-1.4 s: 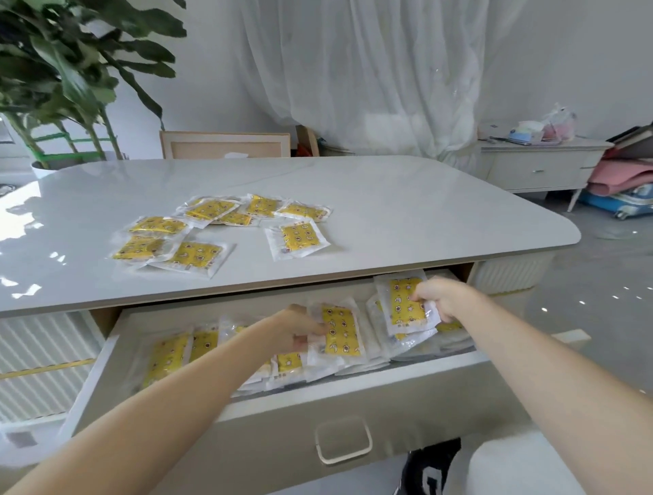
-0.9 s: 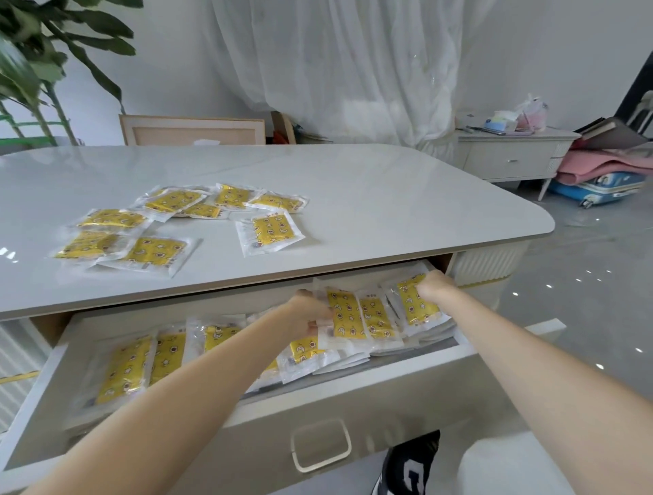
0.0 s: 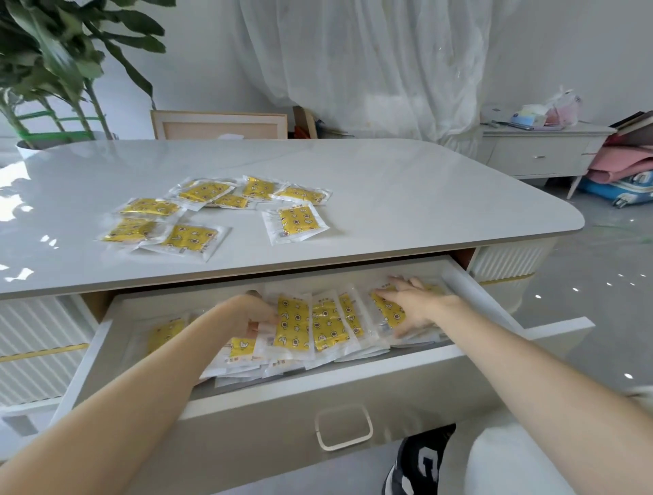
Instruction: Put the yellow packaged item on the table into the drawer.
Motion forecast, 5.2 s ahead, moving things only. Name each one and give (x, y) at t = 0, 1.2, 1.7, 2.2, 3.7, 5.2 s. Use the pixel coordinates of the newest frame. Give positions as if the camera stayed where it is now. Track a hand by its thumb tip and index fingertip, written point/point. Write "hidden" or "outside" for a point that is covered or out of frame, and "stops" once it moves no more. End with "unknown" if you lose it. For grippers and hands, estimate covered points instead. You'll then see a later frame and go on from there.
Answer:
yellow packet in clear wrapper: (297, 220) (297, 220) (297, 220) (289, 215) (194, 256) (289, 323)
yellow packet in clear wrapper: (189, 238) (189, 238) (189, 238) (189, 238) (162, 251) (250, 332)
yellow packet in clear wrapper: (131, 231) (131, 231) (131, 231) (122, 227) (120, 261) (151, 355)
left hand: (279, 324)/(273, 315) (299, 371)/(299, 310) (246, 287)/(244, 278) (177, 230)/(178, 213) (127, 273)/(120, 225) (124, 345)/(140, 320)
right hand: (396, 336)/(373, 287) (338, 365)/(324, 306) (309, 263)/(316, 264) (278, 220)/(276, 224) (191, 250)/(220, 232) (292, 317)/(291, 319)

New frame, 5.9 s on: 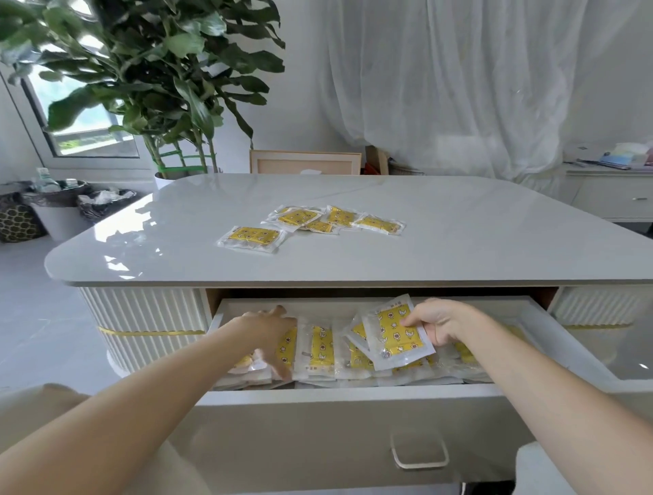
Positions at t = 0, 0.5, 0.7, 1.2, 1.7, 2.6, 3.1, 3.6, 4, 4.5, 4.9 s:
yellow packet in clear wrapper: (397, 331) (446, 344) (441, 340) (482, 328) (477, 337) (477, 337) hidden hidden hidden hidden hidden
yellow packet in clear wrapper: (362, 333) (419, 336) (422, 340) (430, 350) (429, 349) (420, 351) stops
yellow packet in clear wrapper: (253, 237) (253, 237) (253, 237) (253, 237) (253, 237) (253, 237) (263, 236) (258, 245) (259, 252) (295, 234) (301, 233)
yellow packet in clear wrapper: (379, 225) (379, 225) (379, 225) (379, 225) (379, 225) (379, 225) (370, 221) (345, 236) (359, 249) (359, 241) (359, 238)
left hand: (290, 376)/(299, 315) (353, 365)/(362, 325) (358, 370)/(369, 327) (420, 376)/(435, 347) (421, 375)/(438, 337) (346, 271)/(342, 267) (278, 242)/(270, 219) (269, 257)/(263, 234) (279, 262)/(259, 253) (309, 226)/(293, 224) (310, 225)/(291, 227)
right hand: (404, 330)/(398, 329) (460, 346)/(451, 342) (447, 335)/(444, 331) (498, 320)/(496, 319) (476, 345)/(458, 324) (398, 253)/(383, 244) (360, 230)/(371, 211) (340, 233)/(343, 237) (336, 258)/(356, 242) (340, 229)/(366, 228) (343, 224)/(368, 225)

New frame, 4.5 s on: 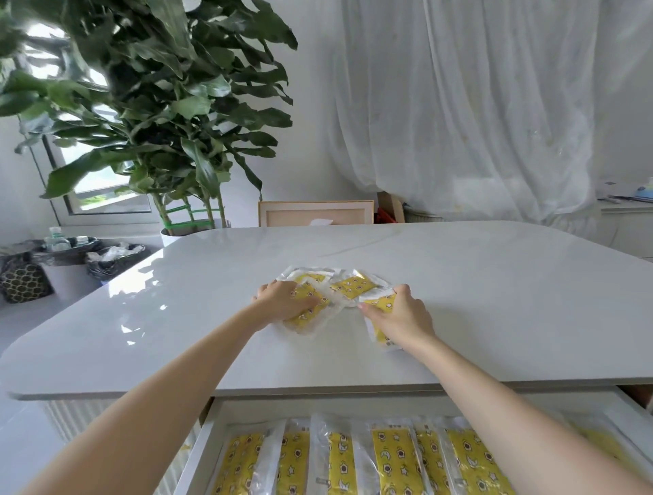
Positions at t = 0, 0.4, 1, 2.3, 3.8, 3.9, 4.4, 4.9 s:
yellow packet in clear wrapper: (305, 305) (311, 305) (328, 309) (325, 347) (300, 446) (269, 451) (262, 468) (248, 479)
yellow packet in clear wrapper: hidden hidden hidden (368, 333) (329, 465) (295, 471) hidden hidden
yellow packet in clear wrapper: (383, 314) (383, 312) (397, 304) (396, 369) (388, 445) (407, 448) (432, 446) (435, 464)
left hand: (321, 297)/(302, 292) (322, 296)/(300, 296) (341, 303)/(317, 294) (338, 332)/(331, 340) (305, 439)/(305, 453) (271, 439)/(267, 458) (290, 493)/(289, 422) outside/(292, 435)
right hand: (359, 302)/(390, 297) (363, 297)/(392, 295) (395, 296)/(415, 279) (390, 357)/(398, 314) (395, 452)/(398, 452) (415, 455)/(417, 453) (454, 447)/(455, 423) outside/(407, 437)

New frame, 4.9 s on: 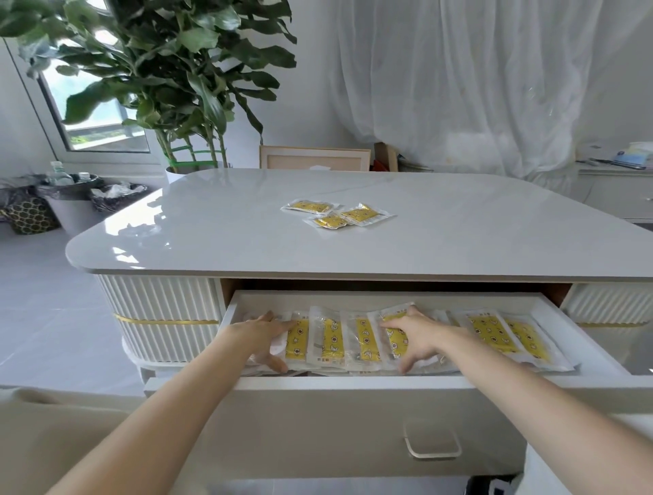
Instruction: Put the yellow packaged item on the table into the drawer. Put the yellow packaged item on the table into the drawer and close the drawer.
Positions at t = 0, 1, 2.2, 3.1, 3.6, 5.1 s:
yellow packet in clear wrapper: (263, 342) (256, 328) stops
yellow packet in clear wrapper: (310, 206) (310, 206) (286, 253) (279, 251) (290, 247) (307, 337)
yellow packet in clear wrapper: (331, 221) (328, 217) (352, 234) (364, 218) (386, 244) (469, 312)
yellow packet in clear wrapper: (361, 214) (362, 212) (388, 265) (389, 263) (390, 270) (469, 342)
left hand: (287, 368)/(297, 314) (300, 209)/(298, 193) (300, 256)/(285, 233) (294, 262)/(275, 251) (304, 248)/(291, 249) (296, 319)/(304, 286)
right hand: (398, 374)/(381, 320) (321, 222)/(321, 210) (339, 254)/(347, 217) (358, 223)/(371, 221) (369, 253)/(391, 249) (468, 330)/(471, 320)

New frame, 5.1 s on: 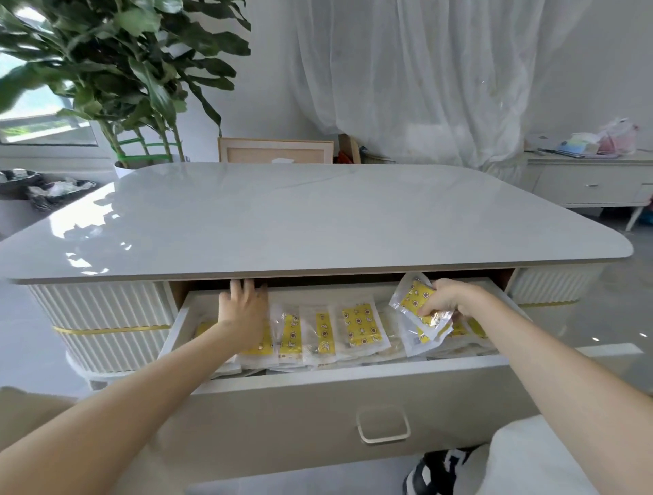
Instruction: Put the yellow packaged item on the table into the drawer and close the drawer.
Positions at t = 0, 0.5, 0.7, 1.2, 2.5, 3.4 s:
white drawer with handle: (367, 380) (367, 380) (367, 380) (367, 380) (361, 363) (339, 312)
yellow packet in clear wrapper: (255, 339) (254, 348) (273, 333) (273, 333) hidden hidden
yellow packet in clear wrapper: (420, 301) (438, 304) (454, 303) (460, 317) hidden hidden
left hand: (252, 318)/(261, 284) (285, 358)/(288, 310) (322, 331)/(324, 298) (360, 332)/(365, 305) (299, 307)/(298, 288) (278, 305)/(281, 258)
right hand: (420, 318)/(425, 308) (440, 301)/(451, 296) (467, 301)/(472, 301) (444, 320)/(458, 293) (341, 298)/(347, 282) (332, 292)/(342, 259)

